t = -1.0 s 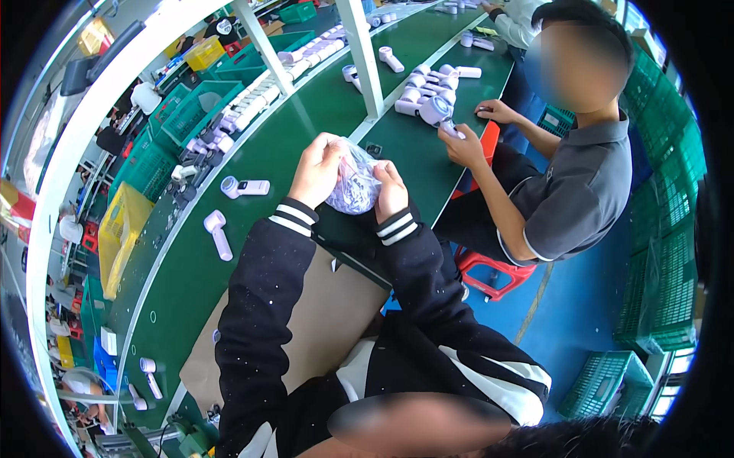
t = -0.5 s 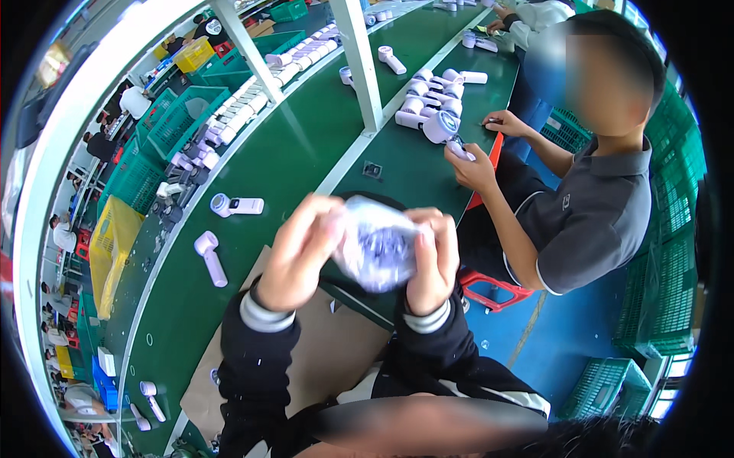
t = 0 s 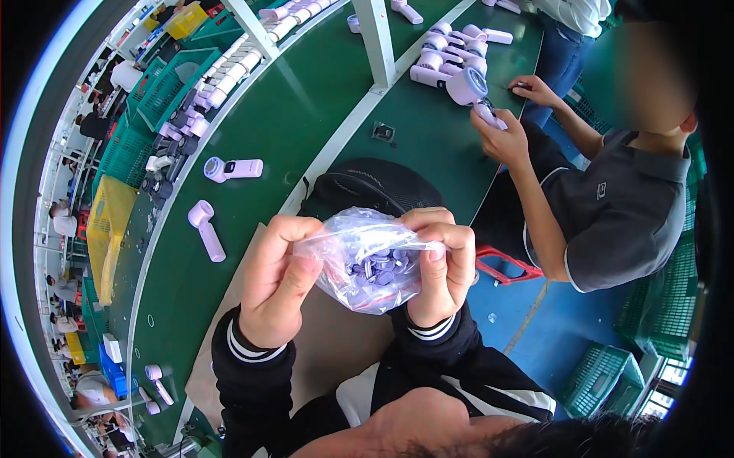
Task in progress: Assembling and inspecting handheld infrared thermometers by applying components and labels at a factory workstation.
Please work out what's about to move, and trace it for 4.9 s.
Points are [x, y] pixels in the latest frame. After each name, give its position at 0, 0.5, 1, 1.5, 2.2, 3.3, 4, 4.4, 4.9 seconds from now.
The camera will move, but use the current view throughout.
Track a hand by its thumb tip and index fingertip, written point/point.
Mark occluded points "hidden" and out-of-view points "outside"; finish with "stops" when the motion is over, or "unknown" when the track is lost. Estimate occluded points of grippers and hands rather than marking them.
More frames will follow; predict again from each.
clear plastic bag of purple parts: [370, 261] [353, 262] [300, 282] [260, 315] [265, 289] [292, 269] stops
left hand: [312, 254]/[320, 231] [298, 271]/[304, 248] [261, 279]/[267, 260] [226, 330]/[225, 306] [263, 302]/[262, 278] [229, 379]/[209, 376] [237, 427]/[223, 424] [230, 421]/[220, 418] [227, 422]/[216, 414]
right hand: [424, 243]/[417, 235] [415, 243]/[406, 234] [339, 267]/[329, 260] [288, 297]/[276, 288] [268, 272]/[254, 265] [275, 265]/[266, 260] [254, 357]/[249, 358] [249, 364]/[248, 366] [249, 360]/[239, 358]

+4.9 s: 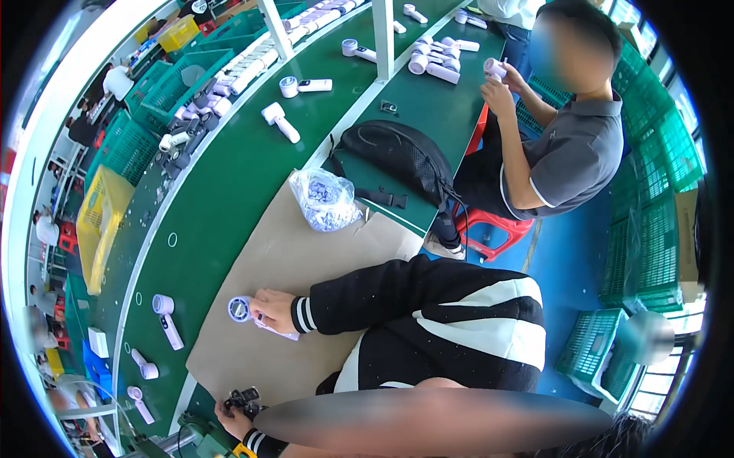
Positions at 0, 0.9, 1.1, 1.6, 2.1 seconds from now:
small black display cover: hidden hidden [226, 417] [230, 368] [262, 304]
left hand: [231, 411]/[218, 403] [228, 413]/[210, 410] [231, 413]/[216, 410] [237, 373]/[224, 360] [263, 310]/[260, 308]
right hand: [264, 318]/[255, 314] [267, 305]/[262, 301] [274, 300]/[262, 295] [269, 259]/[260, 252] [268, 296]/[274, 300]

